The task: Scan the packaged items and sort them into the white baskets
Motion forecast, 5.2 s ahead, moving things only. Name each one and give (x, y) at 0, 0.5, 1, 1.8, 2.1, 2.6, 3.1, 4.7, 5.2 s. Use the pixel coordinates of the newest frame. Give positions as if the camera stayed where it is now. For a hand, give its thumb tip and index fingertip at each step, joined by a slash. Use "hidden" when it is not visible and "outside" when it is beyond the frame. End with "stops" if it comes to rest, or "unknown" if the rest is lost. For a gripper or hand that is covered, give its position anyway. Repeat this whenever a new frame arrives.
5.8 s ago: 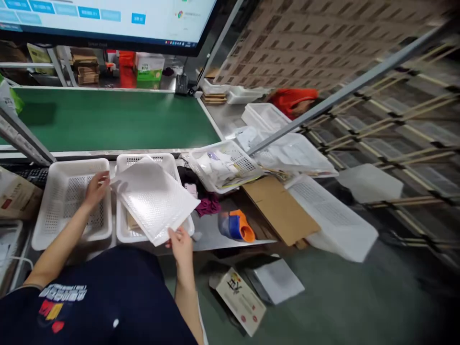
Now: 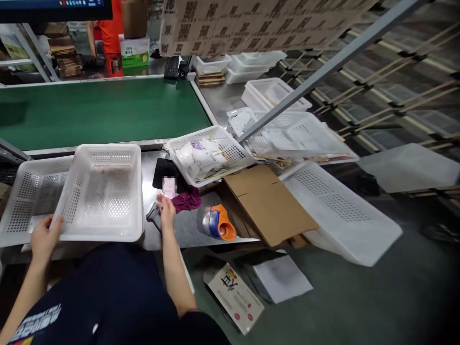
purple cloth: (187, 200) (187, 200) (197, 204) (199, 209) stops
left hand: (60, 216)/(58, 217) (67, 217)/(62, 210) (67, 218)/(65, 212) (67, 218)/(65, 212) (67, 217)/(64, 211) (67, 216)/(64, 210) (68, 213)/(64, 206) (54, 207)/(59, 206) (30, 216)/(10, 212)
right hand: (164, 197)/(156, 193) (171, 195)/(169, 187) (189, 212)/(187, 203) (182, 207)/(184, 198) (183, 211)/(186, 206) (181, 206)/(183, 208) (187, 240)/(187, 239) (201, 217)/(197, 217) unknown

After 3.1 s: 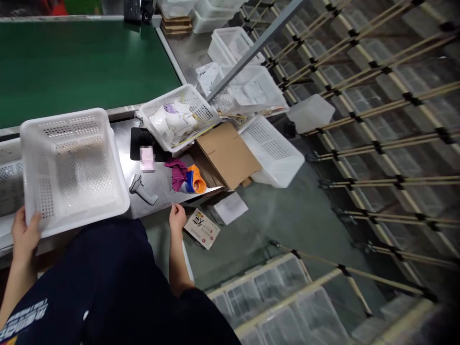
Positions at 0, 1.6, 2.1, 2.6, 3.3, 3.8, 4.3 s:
white perforated basket: (74, 171) (78, 171) (81, 178) (81, 178) (81, 178) hidden hidden
white perforated basket: (10, 182) (10, 182) outside outside (13, 159) (76, 181) (76, 181)
gray barcode scanner: (142, 190) (142, 190) (142, 190) (142, 190) (142, 190) (142, 190) (159, 180)
small clear labeled packet: (5, 228) (5, 228) (5, 228) (5, 228) (73, 182) (99, 195) (99, 195)
left hand: (40, 211)/(32, 204) (18, 209)/(25, 205) outside outside outside (92, 177)/(95, 169) (82, 164)/(86, 165)
right hand: (170, 202)/(170, 201) (181, 179)/(177, 180) unknown

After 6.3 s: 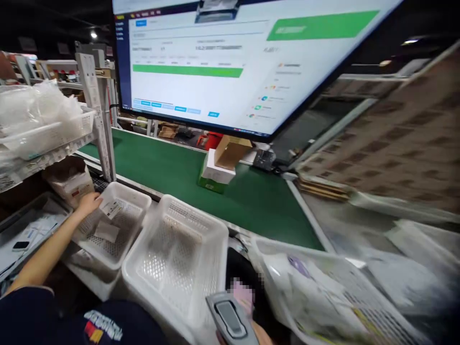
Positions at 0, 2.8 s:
small white packet: (111, 208) (126, 243)
left hand: (100, 200)/(98, 204) (150, 233)/(148, 233)

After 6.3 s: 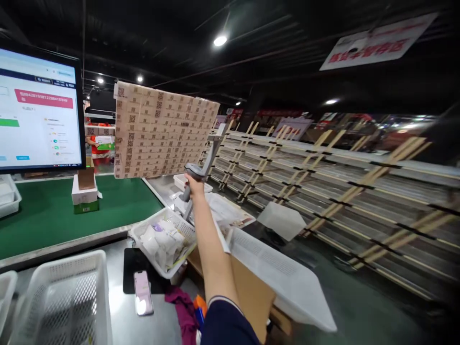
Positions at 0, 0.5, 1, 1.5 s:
gray barcode scanner: (194, 174) (129, 225) (132, 256) outside
right hand: (183, 170)/(186, 174) (126, 227)/(130, 229) (126, 267)/(129, 265) outside

